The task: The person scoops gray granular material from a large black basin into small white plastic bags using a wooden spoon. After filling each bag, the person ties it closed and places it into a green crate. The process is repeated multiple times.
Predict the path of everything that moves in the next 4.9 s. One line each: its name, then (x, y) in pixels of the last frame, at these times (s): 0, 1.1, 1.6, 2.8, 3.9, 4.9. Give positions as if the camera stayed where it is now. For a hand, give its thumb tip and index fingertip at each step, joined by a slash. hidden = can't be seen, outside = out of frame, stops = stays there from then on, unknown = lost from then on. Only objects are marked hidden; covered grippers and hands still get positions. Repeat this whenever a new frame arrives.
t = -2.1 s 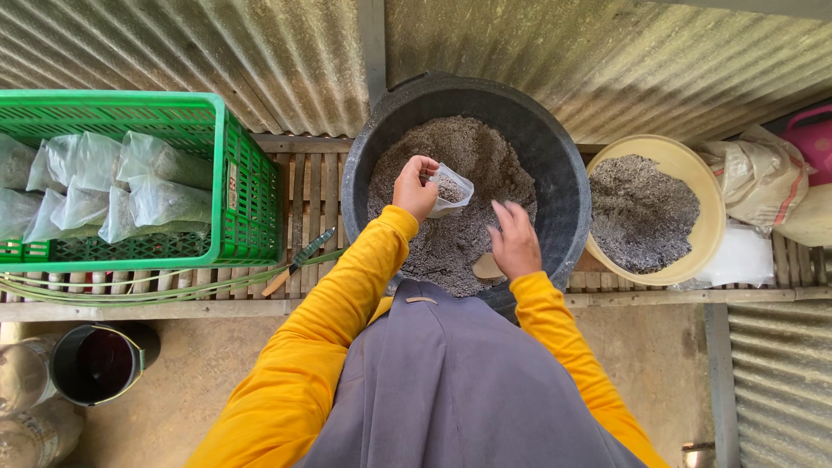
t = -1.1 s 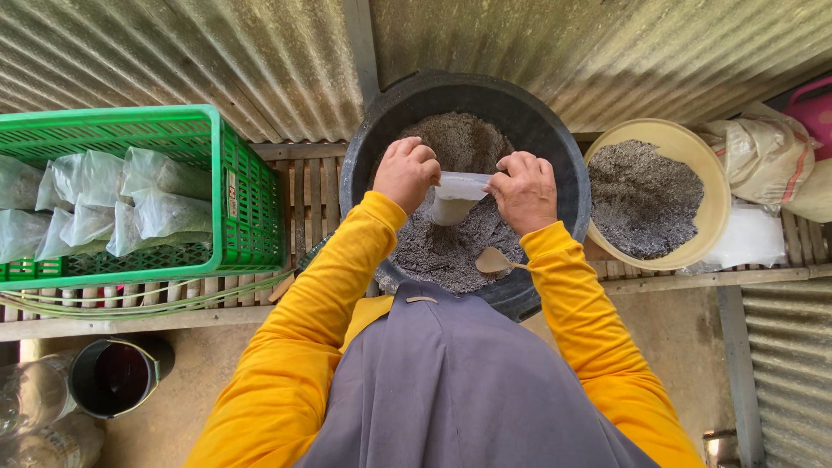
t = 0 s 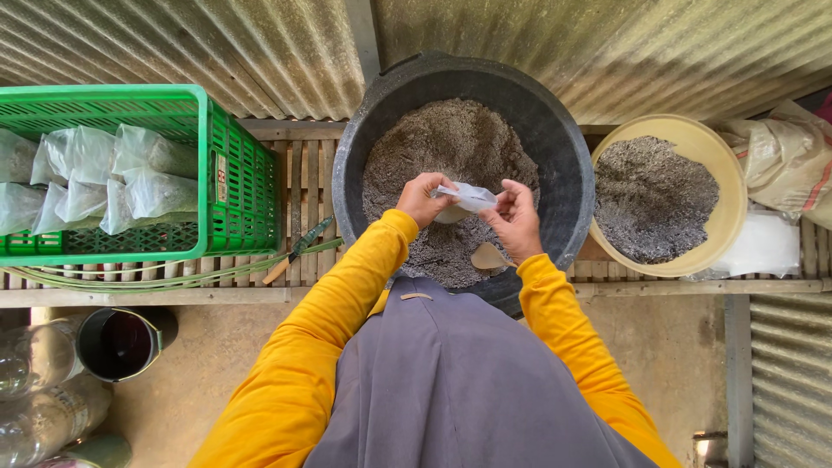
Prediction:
small white plastic bag: (463, 200) (451, 207) (450, 208) (439, 210) (383, 147) (180, 134)
left hand: (456, 200)/(452, 191) (445, 202)/(447, 195) (438, 203)/(437, 194) (419, 207)/(424, 200) (337, 140)/(338, 140) (67, 180)/(65, 183)
right hand: (481, 211)/(498, 185) (469, 206)/(467, 201) (473, 204)/(478, 200) (460, 206)/(458, 201) (384, 110)/(385, 104) (111, 112)/(108, 109)

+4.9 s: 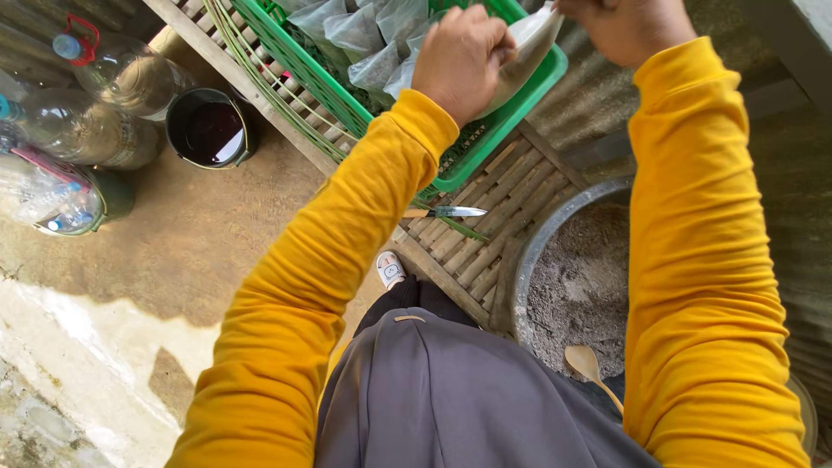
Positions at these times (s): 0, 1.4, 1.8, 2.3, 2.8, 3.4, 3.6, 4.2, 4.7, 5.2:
small white plastic bag: (524, 52) (455, 100) (451, 101) (449, 99) (451, 96) (498, 83) (498, 83) (498, 83) hidden hidden
left hand: (508, 51)/(504, 51) (427, 96)/(430, 94) (422, 88)/(425, 86) (418, 84)/(420, 82) (423, 80)/(416, 52) (525, 112)/(518, 67) (596, 184)/(610, 139) (671, 385)/(712, 363) (661, 463)/(707, 453) outside
right hand: (564, 15)/(564, 10) (470, 58)/(465, 58) (470, 55)/(469, 56) (465, 53)/(462, 50) (447, 40)/(453, 27) (570, 116)/(597, 97) (635, 212)/(666, 205) (682, 415)/(704, 424) outside outside

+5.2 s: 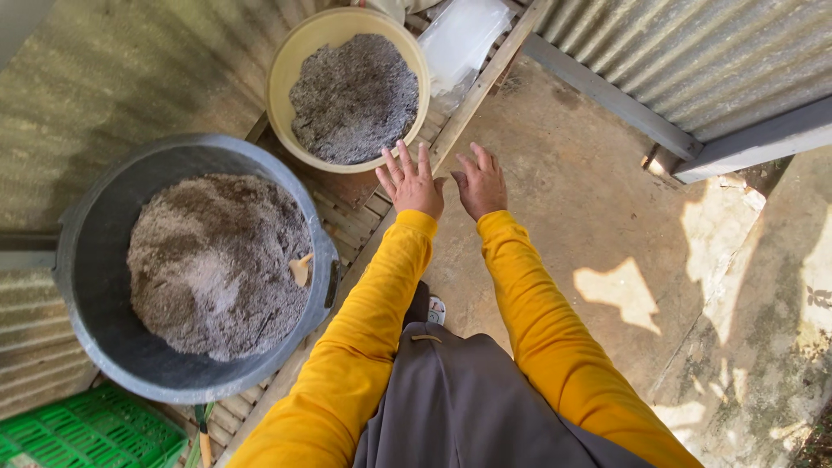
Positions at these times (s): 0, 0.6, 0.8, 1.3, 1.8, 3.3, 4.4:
small white plastic bag: hidden hidden hidden hidden (504, 30) (490, 40) (280, 84)
left hand: (441, 181)/(422, 145) (480, 103)/(474, 67) (485, 90)/(475, 56) (477, 76)/(471, 43) (475, 72)/(472, 44) (479, 29)/(472, 38) (280, 138)/(282, 136)
right hand: (454, 174)/(459, 156) (503, 103)/(507, 90) (500, 93)/(502, 78) (484, 81)/(483, 63) (476, 71)/(475, 68) (496, 23)/(493, 7) (283, 137)/(277, 126)

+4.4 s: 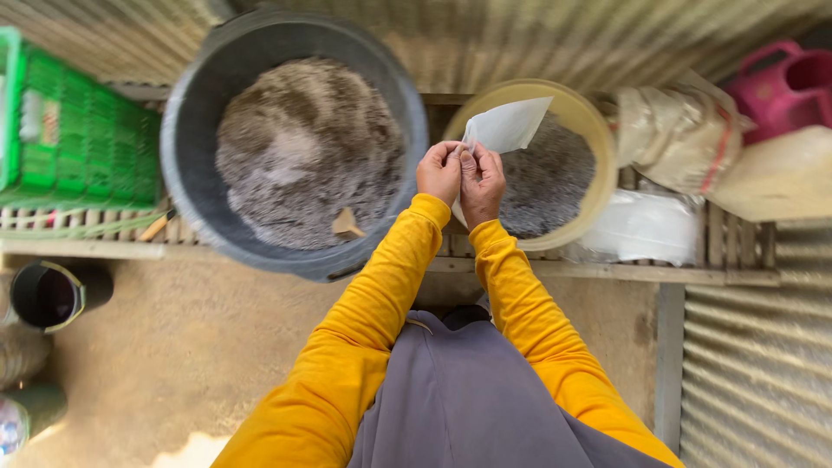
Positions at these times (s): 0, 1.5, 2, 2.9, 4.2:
small white plastic bag: (506, 125) (237, 154) (235, 119) (239, 105) (236, 96)
wooden spoon: (348, 226) (348, 226) (348, 226) (348, 226) (320, 154)
left hand: (459, 147)/(461, 147) (225, 147)/(230, 135) (236, 117)/(235, 118) (233, 108)/(241, 98) (229, 107)/(226, 94)
right hand: (464, 154)/(469, 144) (236, 139)/(242, 144) (227, 112)/(225, 101) (262, 108)/(256, 98) (335, 159)/(335, 157)

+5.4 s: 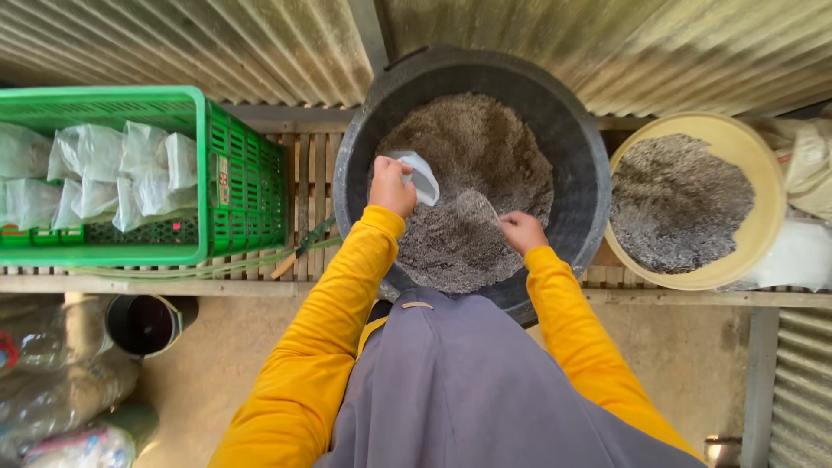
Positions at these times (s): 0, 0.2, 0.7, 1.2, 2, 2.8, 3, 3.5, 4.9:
small white plastic bag: (419, 178) (429, 182) (417, 190) (455, 195) (439, 185) (448, 185) (440, 180) (433, 188) (443, 182)
wooden spoon: (484, 212) (500, 212) (484, 202) (470, 193) (490, 241) (459, 183) (489, 178) (474, 246) (506, 201)
left hand: (408, 181)/(409, 169) (421, 180)/(424, 169) (460, 191)/(465, 174) (446, 183)/(449, 165) (428, 185)/(430, 167) (434, 184)/(438, 158) (424, 181)/(425, 154) (419, 183)/(423, 161) (430, 184)/(433, 158)
right hand: (498, 221)/(498, 218) (519, 229)/(516, 225) (500, 215)/(502, 211) (495, 205)/(499, 200) (498, 250)/(497, 246) (479, 215)/(485, 190) (501, 213)/(508, 192) (482, 258)/(480, 247) (520, 229)/(522, 213)

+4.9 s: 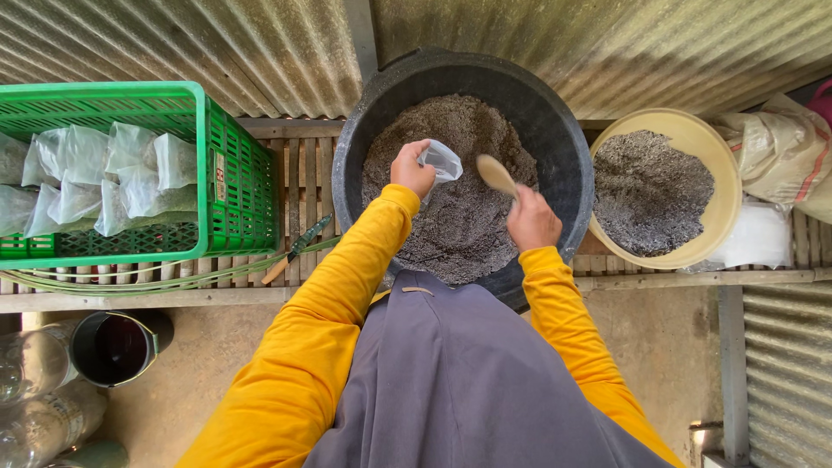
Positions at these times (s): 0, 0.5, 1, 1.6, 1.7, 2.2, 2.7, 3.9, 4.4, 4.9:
small white plastic bag: (439, 164) (440, 167) (439, 168) (441, 165) (443, 162) (451, 165) (460, 154) (454, 145) stops
wooden spoon: (501, 178) (479, 245) (467, 235) (480, 220) (488, 209) (472, 160) (479, 155) (483, 124) (501, 136) (467, 130)
left hand: (426, 166)/(429, 141) (426, 168)/(428, 142) (425, 169)/(430, 143) (428, 165)/(431, 138) (431, 163)/(435, 137) (444, 162)/(447, 136) (446, 162)/(455, 133) (447, 147)/(444, 122) stops
right hand: (515, 204)/(516, 190) (491, 253)/(494, 250) (480, 246)/(480, 239) (492, 237)/(488, 228) (504, 232)/(500, 222) (490, 191)/(495, 170) (489, 194)/(496, 171) (499, 148)/(495, 130) (515, 165)/(510, 153) (476, 170)/(484, 144)

